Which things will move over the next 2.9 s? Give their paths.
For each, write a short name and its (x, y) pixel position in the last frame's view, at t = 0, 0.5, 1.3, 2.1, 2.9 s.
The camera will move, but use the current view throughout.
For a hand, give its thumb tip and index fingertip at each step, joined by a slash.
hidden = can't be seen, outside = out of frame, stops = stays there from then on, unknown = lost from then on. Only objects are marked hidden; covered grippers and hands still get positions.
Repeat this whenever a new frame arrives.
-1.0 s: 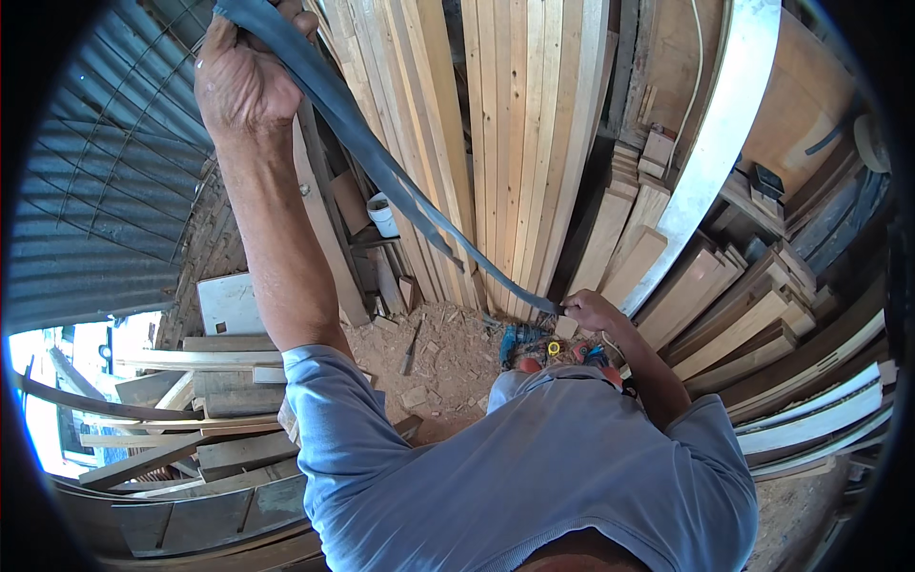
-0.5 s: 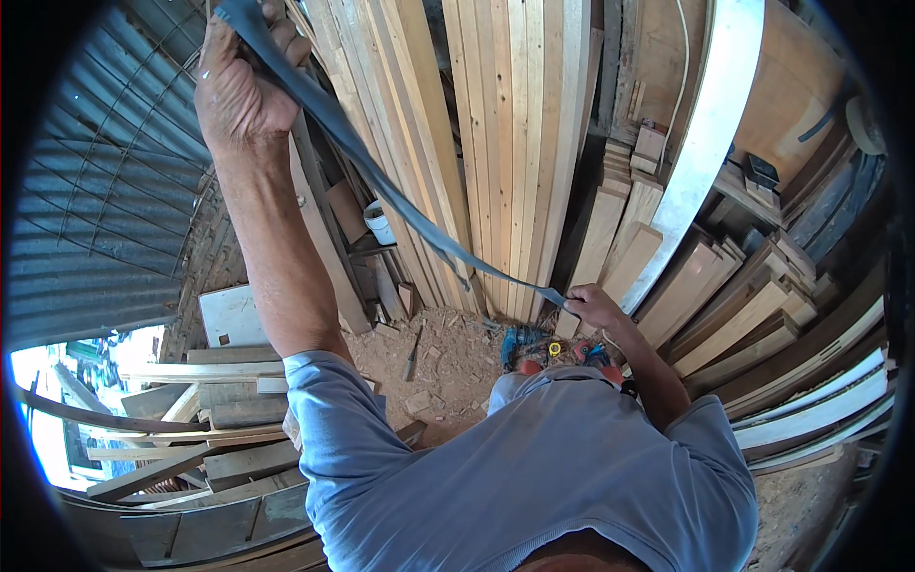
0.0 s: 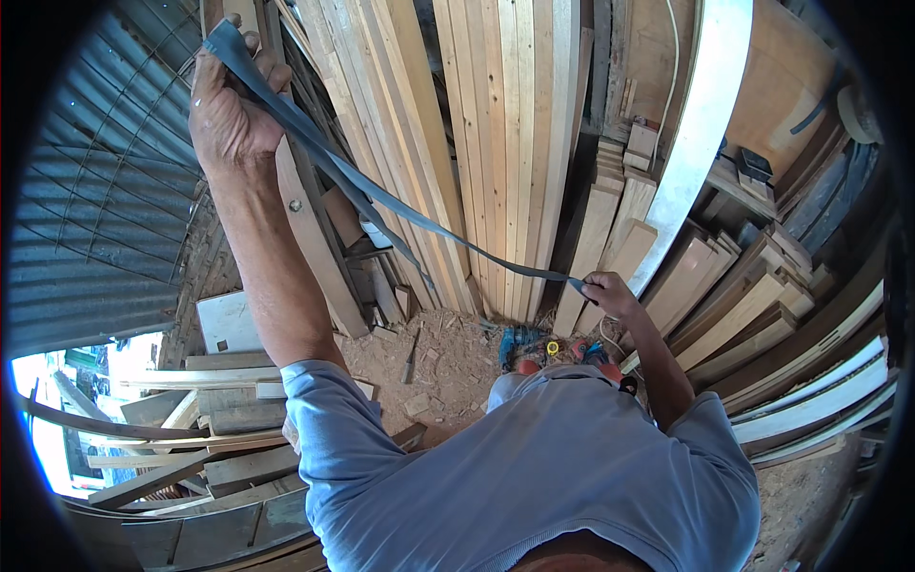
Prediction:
long blue-gray rubber strap: (383, 197) (394, 220) (550, 297) (569, 251) (576, 279)
left hand: (211, 45)/(237, 21) (226, 55)/(237, 40) (548, 245)/(546, 221) (568, 253)/(560, 245) (578, 255)/(579, 244)
right hand: (583, 289)/(583, 294) (599, 276)/(594, 276) (589, 259)/(597, 244) (585, 250)/(584, 253) (587, 253)/(590, 253)

